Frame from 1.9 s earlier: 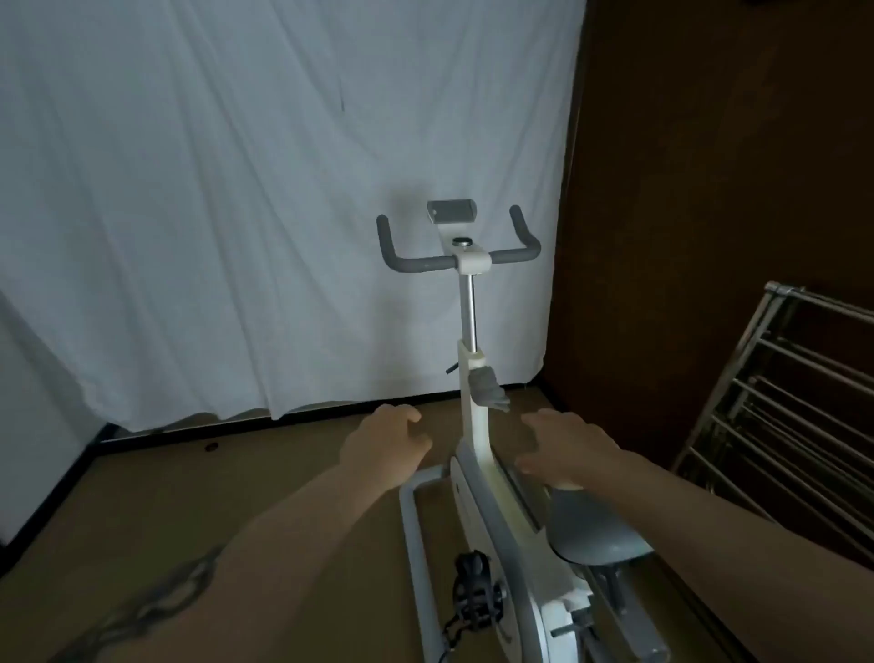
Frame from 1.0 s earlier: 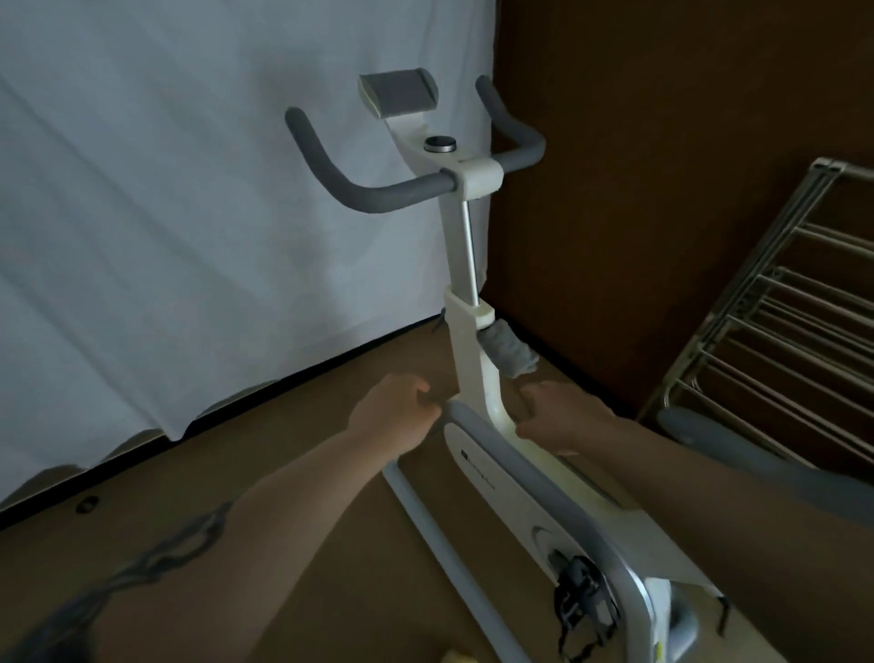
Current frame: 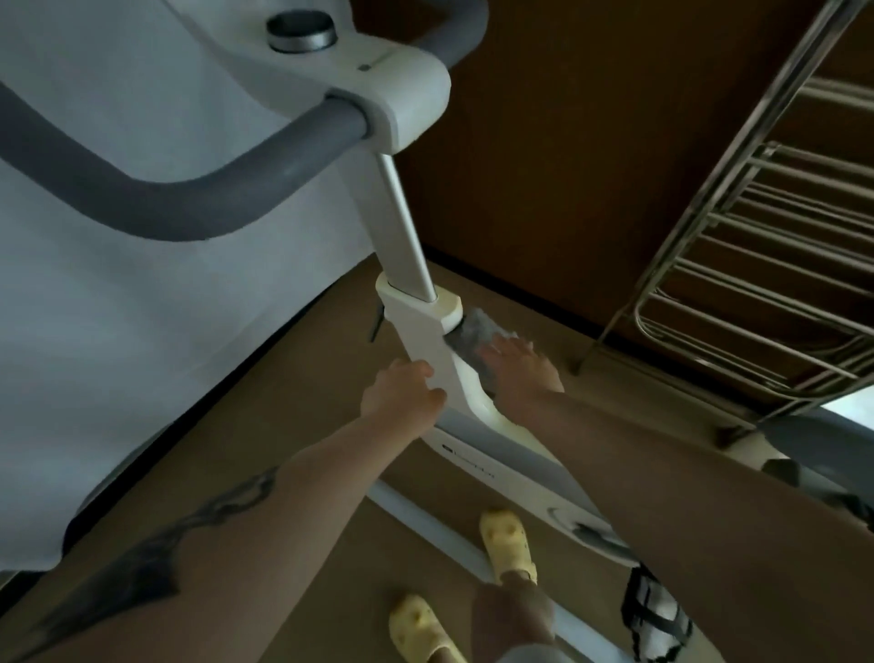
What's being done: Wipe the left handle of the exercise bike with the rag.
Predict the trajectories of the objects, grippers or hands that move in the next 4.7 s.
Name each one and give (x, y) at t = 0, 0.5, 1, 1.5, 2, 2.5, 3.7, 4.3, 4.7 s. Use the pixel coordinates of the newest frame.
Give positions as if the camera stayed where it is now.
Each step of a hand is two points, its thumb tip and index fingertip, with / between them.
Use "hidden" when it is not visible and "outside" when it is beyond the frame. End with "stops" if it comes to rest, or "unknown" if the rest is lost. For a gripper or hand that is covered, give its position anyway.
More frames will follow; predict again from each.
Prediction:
gray rag: (477, 339) (475, 340) (477, 275) (409, 130) (359, 151) (337, 161) (310, 145) (343, 154) (310, 157)
left hand: (438, 388)/(435, 389) (455, 369)/(450, 353) (425, 276)/(425, 244) (349, 184)/(344, 143) (328, 167)/(313, 143) (289, 130)/(284, 144) (267, 132)/(272, 132) (266, 131)/(261, 141) (268, 131)/(262, 134)
right hand: (509, 390)/(479, 349) (499, 356)/(485, 327) (486, 237)/(493, 230) (396, 90)/(395, 63) (351, 115)/(350, 103) (338, 128)/(333, 114) (290, 123)/(281, 111) (306, 96)/(297, 108) (268, 109)/(270, 129)

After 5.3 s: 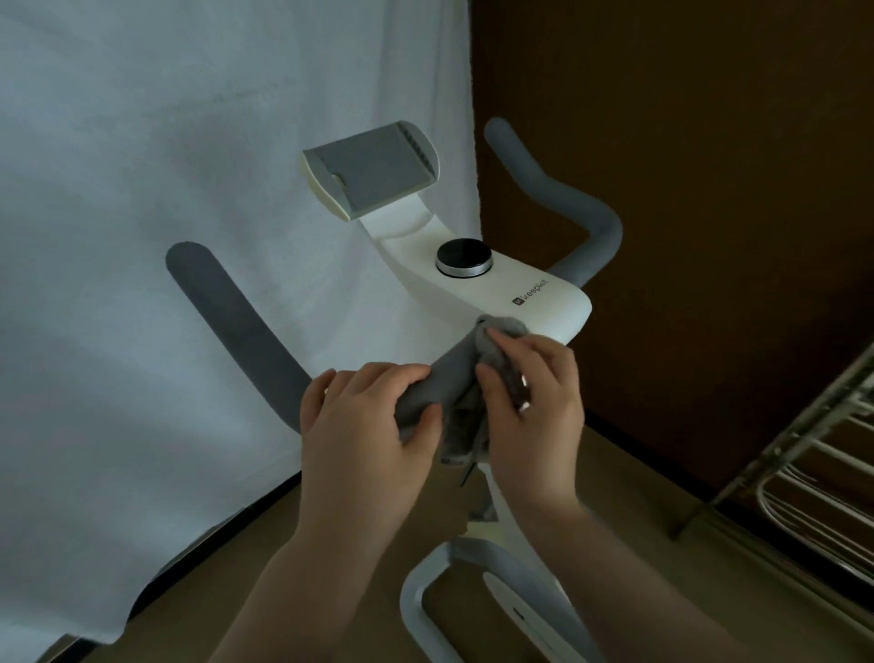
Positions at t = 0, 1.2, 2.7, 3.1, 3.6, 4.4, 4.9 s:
gray rag: (486, 376) (464, 352) (486, 373) (470, 366) (461, 378) (479, 339) (485, 344)
left hand: (435, 403)/(428, 372) (442, 368)/(427, 364) (447, 382)/(426, 373) (443, 386)/(423, 374) (443, 402)/(426, 385) (469, 381)/(437, 363) (464, 380)/(443, 372)
right hand: (487, 368)/(497, 328) (457, 361)/(447, 344) (481, 386)/(475, 344) (476, 390)/(464, 347) (468, 382)/(445, 355) (468, 341)/(446, 326) (495, 358)/(479, 330)

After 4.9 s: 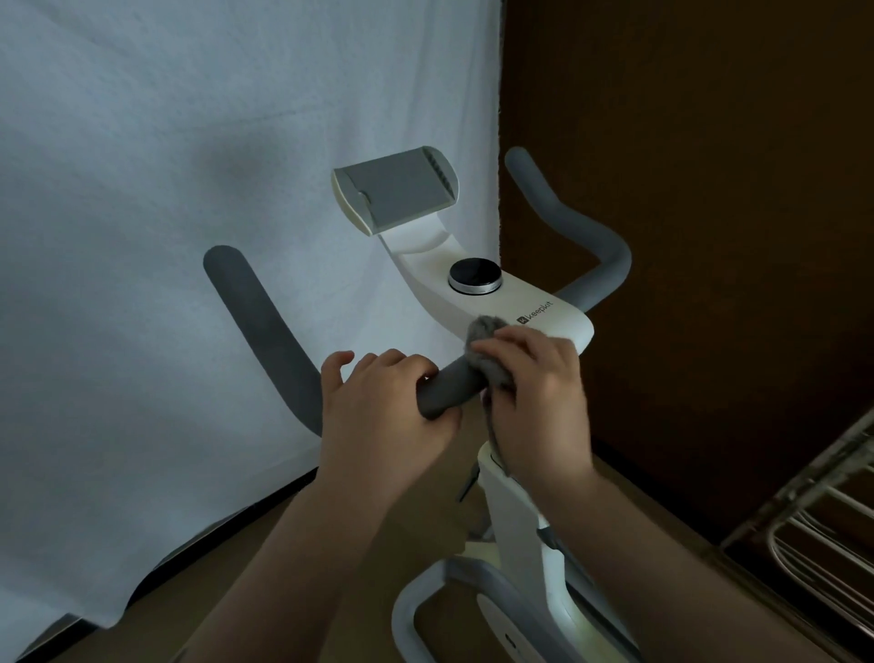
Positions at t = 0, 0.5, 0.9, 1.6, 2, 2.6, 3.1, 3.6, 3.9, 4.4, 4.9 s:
gray rag: (488, 358) (497, 404) (487, 407) (421, 411) (475, 355) (474, 379) (481, 383) (489, 373) (491, 361) (483, 401) (482, 340)
left hand: (464, 390)/(445, 381) (445, 415)/(430, 383) (429, 423)/(423, 386) (422, 407)/(407, 385) (446, 385)/(428, 368) (461, 380)/(448, 367) (457, 393)/(446, 370) (459, 393)/(449, 368) (458, 395)/(451, 372) (432, 424)/(434, 379) (459, 386)/(444, 354)
right hand: (495, 372)/(482, 345) (480, 395)/(496, 374) (486, 382)/(495, 355) (426, 420)/(400, 389) (486, 367)/(459, 346) (460, 378)/(467, 344) (476, 375)/(484, 343) (478, 373)/(482, 342) (490, 370)/(493, 334) (493, 375)/(512, 360) (480, 351)/(466, 339)

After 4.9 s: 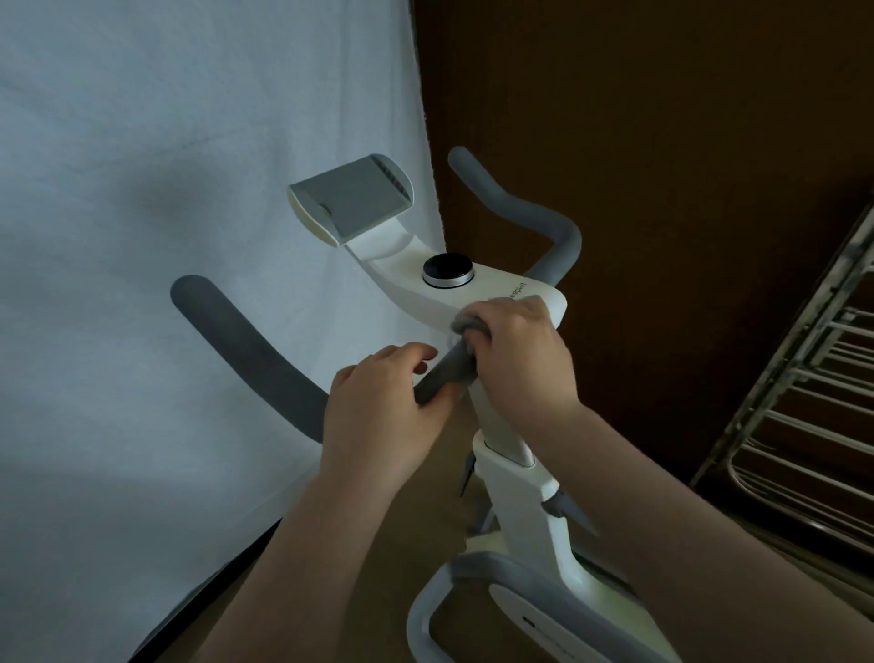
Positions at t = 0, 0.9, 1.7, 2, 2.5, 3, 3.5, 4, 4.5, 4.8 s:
gray rag: (471, 328) (463, 387) (464, 332) (467, 342) (473, 353) (462, 352) (475, 372) (487, 383) (464, 345) (433, 391)
left hand: (464, 372)/(441, 346) (447, 407)/(437, 373) (466, 369)/(443, 361) (469, 367)/(449, 360) (473, 366)/(449, 360) (456, 391)/(440, 370) (450, 387)/(443, 371) (442, 398)/(440, 373) (450, 381)/(441, 373) (391, 386)/(413, 388)
right hand: (472, 338)/(456, 329) (462, 387)/(447, 355) (462, 343)/(455, 332) (466, 345)/(458, 332) (474, 370)/(467, 338) (462, 343)/(450, 330) (464, 377)/(467, 341) (495, 360)/(510, 343) (469, 354)/(451, 346) (436, 384)/(418, 366)

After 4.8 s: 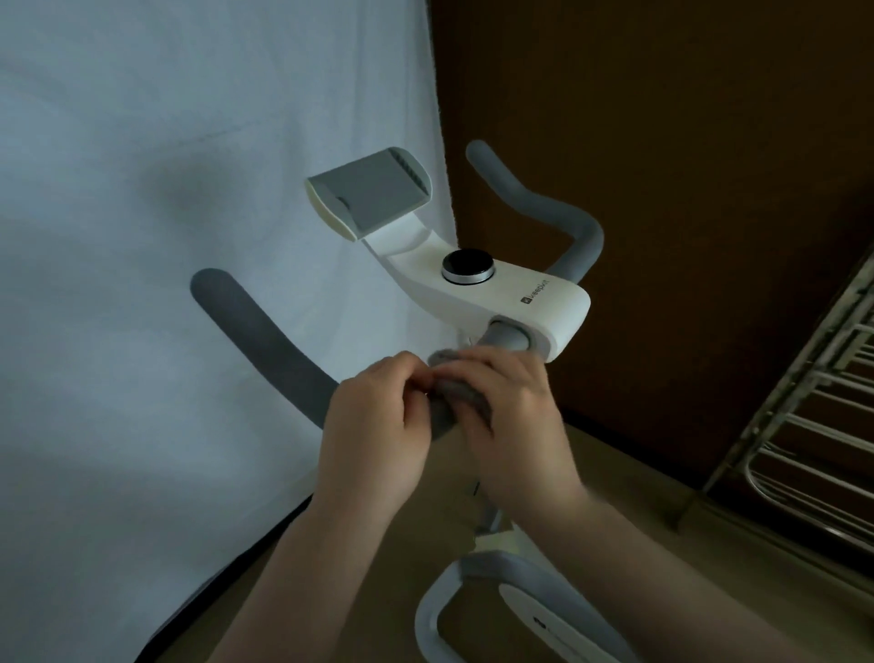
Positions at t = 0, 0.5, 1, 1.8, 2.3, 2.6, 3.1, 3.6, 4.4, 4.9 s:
gray rag: (456, 388) (443, 387) (437, 373) (469, 377) (486, 356) (495, 344) (514, 362) (501, 385) (512, 369) (500, 338)
left hand: (414, 382)/(436, 384) (380, 392)/(400, 383) (389, 395)/(403, 405) (420, 365)/(429, 374) (435, 345)/(443, 349) (459, 345)/(466, 343) (463, 365)/(468, 349) (443, 364)/(459, 356) (446, 369)/(458, 354) (447, 354)/(461, 350)
right hand: (460, 381)/(441, 362) (442, 379)/(422, 378) (431, 372)/(414, 371) (457, 366)/(447, 352) (463, 323)/(457, 320) (483, 333)/(475, 320) (508, 357)/(521, 322) (491, 377)/(506, 352) (498, 345)/(509, 319) (493, 333)/(478, 325)

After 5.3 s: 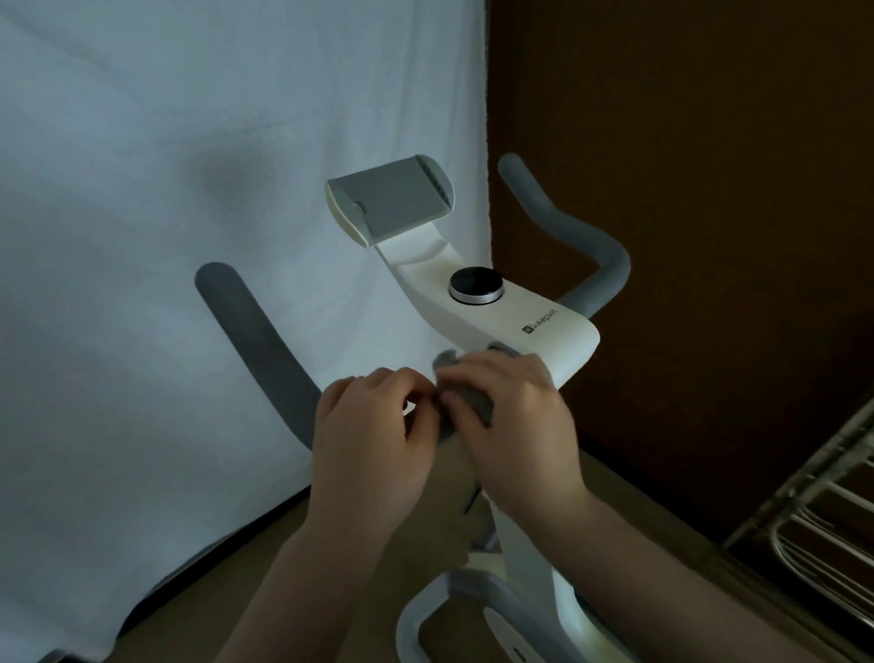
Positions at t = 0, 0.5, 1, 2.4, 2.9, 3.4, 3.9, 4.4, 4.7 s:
gray rag: (464, 394) (451, 400) (435, 407) (461, 436) (500, 401) (486, 378) (467, 361) (459, 366) (442, 413)
left hand: (428, 390)/(433, 392) (400, 404)/(409, 412) (406, 423)/(411, 416) (420, 402)/(440, 395) (435, 393)/(449, 383) (408, 392)/(424, 400) (403, 397)/(419, 407) (396, 392)/(413, 407) (399, 396)/(414, 413)
right hand: (450, 388)/(440, 373) (435, 403)/(435, 373) (422, 395)/(420, 375) (455, 416)/(492, 391) (498, 382)/(521, 360) (475, 374)/(464, 352) (470, 351)/(459, 345) (447, 364)/(433, 359) (436, 408)/(422, 383)

